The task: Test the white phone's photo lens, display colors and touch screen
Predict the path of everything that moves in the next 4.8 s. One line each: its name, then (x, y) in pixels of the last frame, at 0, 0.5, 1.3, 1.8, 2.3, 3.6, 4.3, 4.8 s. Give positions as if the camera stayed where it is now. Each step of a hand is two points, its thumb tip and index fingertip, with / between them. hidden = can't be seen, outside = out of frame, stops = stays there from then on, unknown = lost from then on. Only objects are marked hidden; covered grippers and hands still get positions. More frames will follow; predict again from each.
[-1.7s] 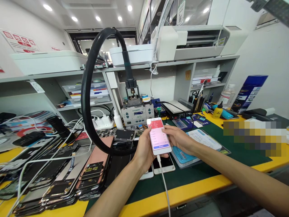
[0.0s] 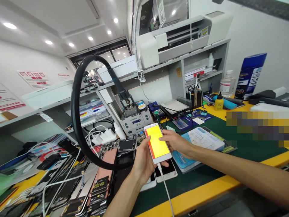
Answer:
white charging cable: (167, 190) (167, 194) (168, 188) (166, 184) (168, 187) (169, 193) stops
left hand: (152, 138)/(160, 135) (152, 139)/(160, 136) (158, 140)/(160, 137) (154, 138)/(158, 135) (152, 138)/(160, 136) (149, 136)/(161, 135) stops

